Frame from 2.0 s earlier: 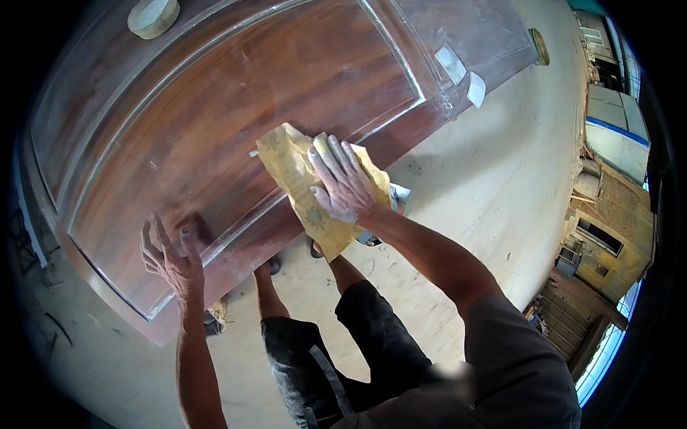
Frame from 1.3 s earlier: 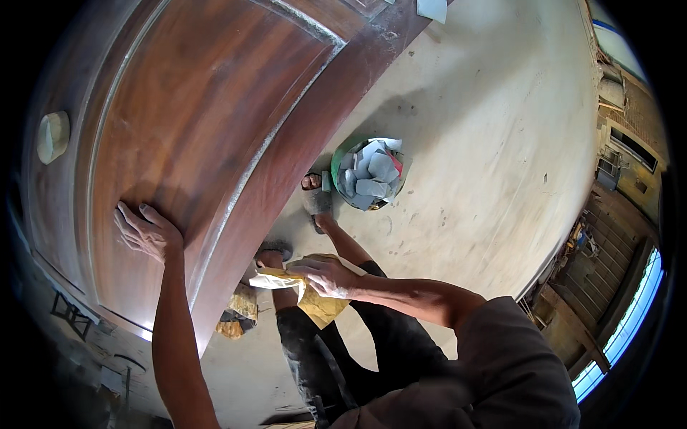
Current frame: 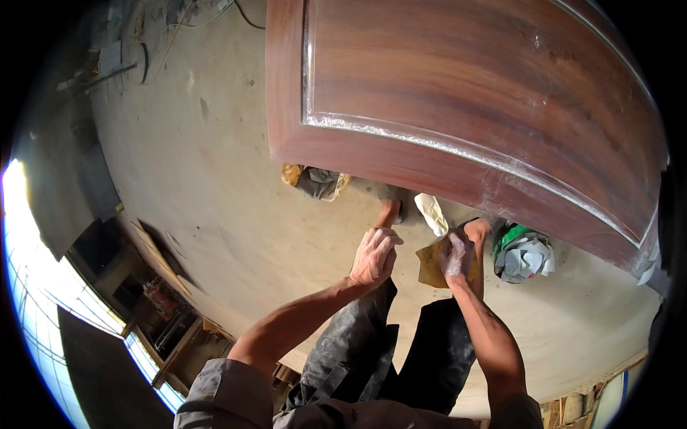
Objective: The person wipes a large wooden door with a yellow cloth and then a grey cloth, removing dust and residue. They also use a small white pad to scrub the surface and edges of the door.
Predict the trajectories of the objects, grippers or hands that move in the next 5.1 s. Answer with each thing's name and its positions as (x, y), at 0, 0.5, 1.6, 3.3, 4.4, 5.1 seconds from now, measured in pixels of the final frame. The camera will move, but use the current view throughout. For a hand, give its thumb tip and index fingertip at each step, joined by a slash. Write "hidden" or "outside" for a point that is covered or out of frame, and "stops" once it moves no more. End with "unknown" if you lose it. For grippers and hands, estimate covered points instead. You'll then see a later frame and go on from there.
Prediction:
yellow cloth: (436, 247) (397, 232) (303, 196) stops
grey cloth: (319, 181) (319, 181) (318, 263) (514, 347) (638, 281) (616, 220)
left hand: (391, 247)/(400, 240) (335, 197)/(332, 198) (294, 282)/(294, 282) (401, 405)/(432, 388) unknown
right hand: (445, 242)/(449, 242) (415, 241)/(413, 232) (339, 255)/(339, 254) (586, 424)/(622, 369) (622, 347)/(627, 332) (621, 208)/(639, 210)

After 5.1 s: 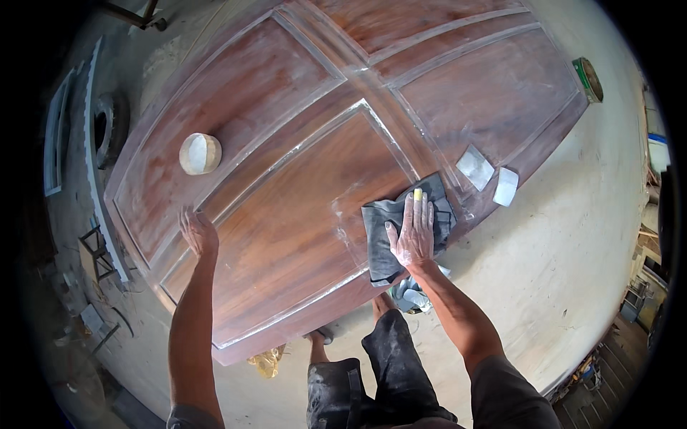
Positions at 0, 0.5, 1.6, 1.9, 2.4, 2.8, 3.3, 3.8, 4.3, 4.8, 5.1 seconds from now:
grey cloth: (406, 227) (417, 213) (404, 162) (326, 152) (297, 178) (218, 235) (232, 233) (199, 254) (246, 332) (419, 255) (433, 228)
left hand: (198, 213)/(190, 205) (202, 201)/(185, 197) (207, 199)/(188, 194) (207, 201)/(188, 196) (209, 194)/(189, 191) (192, 315)/(184, 315) (198, 317)/(192, 317) stops
right hand: (390, 226)/(412, 196) (413, 203)/(427, 176) (394, 155)/(408, 128) (297, 162)/(300, 129) (296, 167)/(289, 136) (212, 244)/(198, 223) (220, 232)/(209, 211) (202, 263)/(186, 251) (244, 358)/(231, 344) (417, 264)/(421, 239) (427, 217)/(430, 190)

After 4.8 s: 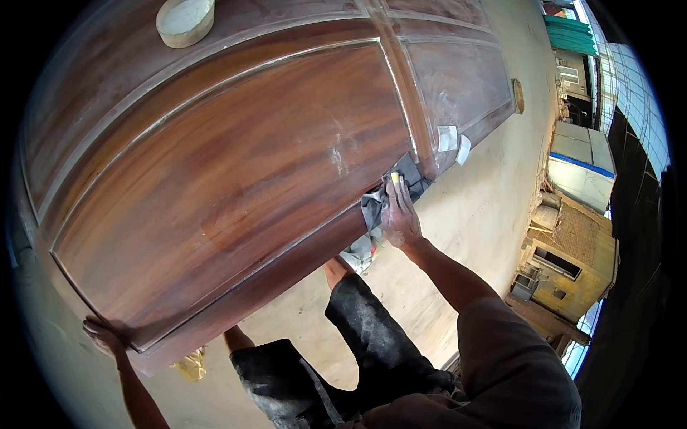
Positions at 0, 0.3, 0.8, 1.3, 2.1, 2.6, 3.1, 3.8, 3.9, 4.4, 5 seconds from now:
grey cloth: (391, 198) (406, 171) (379, 86) (318, 87) (294, 109) (315, 86) (288, 154) (385, 158) (383, 176) (292, 243) (209, 287)
left hand: (94, 320)/(88, 316) (98, 318)/(88, 316) (96, 326)/(89, 326) (94, 330)/(90, 328) (100, 333)/(95, 333) (95, 336)/(96, 337) (92, 335)/(98, 343) (90, 336)/(96, 344) (90, 335)/(97, 341) (90, 337)/(94, 344) (93, 329)/(102, 326)
right hand: (387, 208)/(393, 181) (399, 161)/(406, 135) (368, 67)/(372, 48) (314, 60)/(325, 33) (263, 74)/(292, 38) (299, 62)/(311, 31) (264, 162)/(264, 120) (374, 154)/(378, 124) (370, 168)/(384, 140) (274, 258)/(272, 223) (238, 279)/(218, 253)

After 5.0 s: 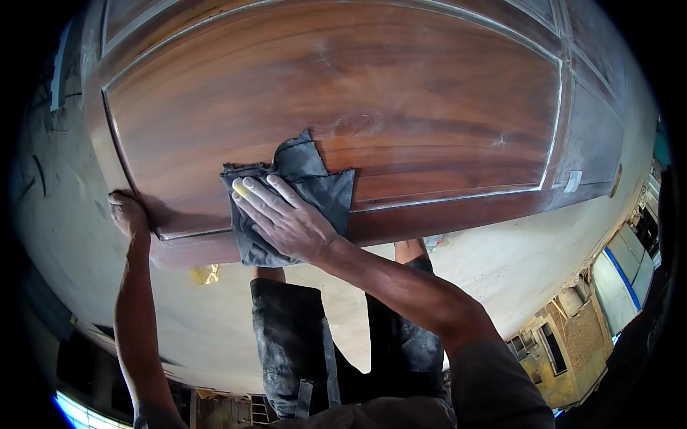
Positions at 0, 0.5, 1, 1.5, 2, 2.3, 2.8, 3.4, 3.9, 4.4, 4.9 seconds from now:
grey cloth: (290, 202) (254, 173) (250, 123) (186, 121) (202, 111) (158, 106) (165, 142) (261, 165) (316, 197) (353, 195) (149, 186)
left hand: (113, 196)/(124, 195) (117, 196)/(127, 194) (123, 197)/(132, 195) (124, 196)/(132, 191) (127, 194)/(134, 190) (129, 185)/(135, 181) (127, 188)/(134, 182) (127, 191)/(133, 187) (125, 191)/(133, 186) (126, 185)/(134, 178) (129, 255)/(137, 239)
right hand: (328, 208)/(324, 169) (247, 190)/(235, 144) (248, 126)/(236, 75) (183, 134)/(165, 89) (201, 111)/(184, 65) (152, 120)/(144, 74) (159, 165)/(147, 119) (258, 186)/(239, 141) (303, 223)/(280, 184) (341, 239)/(307, 220) (151, 196)/(123, 179)

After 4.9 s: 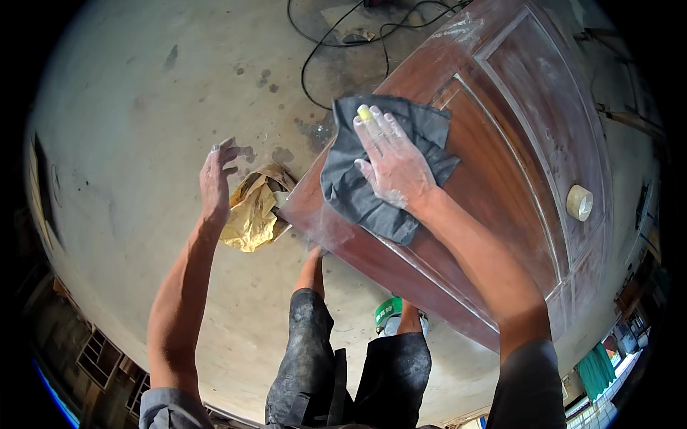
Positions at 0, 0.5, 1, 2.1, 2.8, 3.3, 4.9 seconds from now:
yellow cloth: (250, 220) (250, 220) (250, 220) (250, 220) (250, 220) (250, 220) (251, 194)
grey cloth: (384, 163) (451, 90) (333, 194) (399, 273) (467, 259) (511, 217) hidden
left hand: (219, 149)/(234, 142) (262, 342)/(268, 343) (290, 356)/(299, 355) (264, 257)/(256, 235) (499, 320)/(503, 302) (526, 294)/(542, 285) (250, 201)/(251, 197)
right hand: (364, 164)/(367, 121) (426, 62)/(446, 35) (297, 238)/(287, 196) (389, 300)/(410, 276) (514, 338)/(514, 322) (413, 345)/(405, 337) (381, 326)/(377, 318)

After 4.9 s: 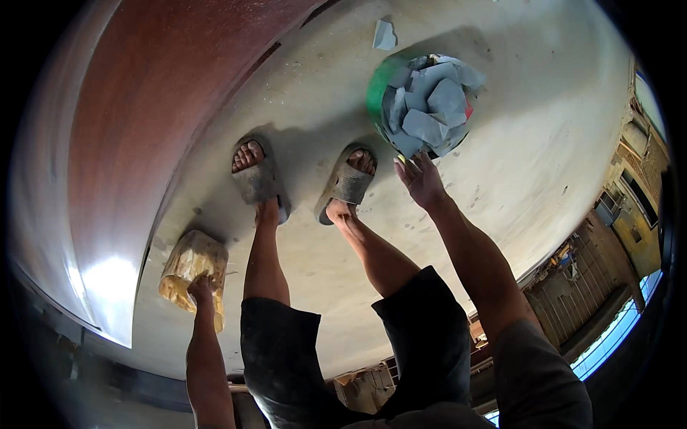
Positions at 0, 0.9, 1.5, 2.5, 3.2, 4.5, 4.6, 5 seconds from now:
yellow cloth: (199, 273) (196, 326) (183, 308) (257, 198) (252, 133) stops
green bucket of sandpaper scraps: (423, 105) (420, 116) (453, 68) outside outside stops
yellow-brown rag container: (194, 270) (193, 295) (186, 272) (273, 155) (255, 105) stops
pale grey sandpaper piece: (425, 128) (428, 141) (456, 103) (446, 22) (434, 14) outside (433, 3) (422, 29)
left hand: (206, 276)/(205, 271) (223, 293)/(226, 290) (219, 278)/(221, 274) (300, 182)/(295, 194) (287, 119)/(272, 135) (306, 42)/(302, 34) (318, 48)/(308, 36) (284, 109)/(247, 86)
right hand: (422, 153)/(408, 152) (438, 179)/(430, 178) (462, 138)/(458, 140) (460, 42)/(452, 45) (452, 26)/(448, 20) outside/(448, 5) (454, 5)/(455, 10) (453, 29)/(452, 33)

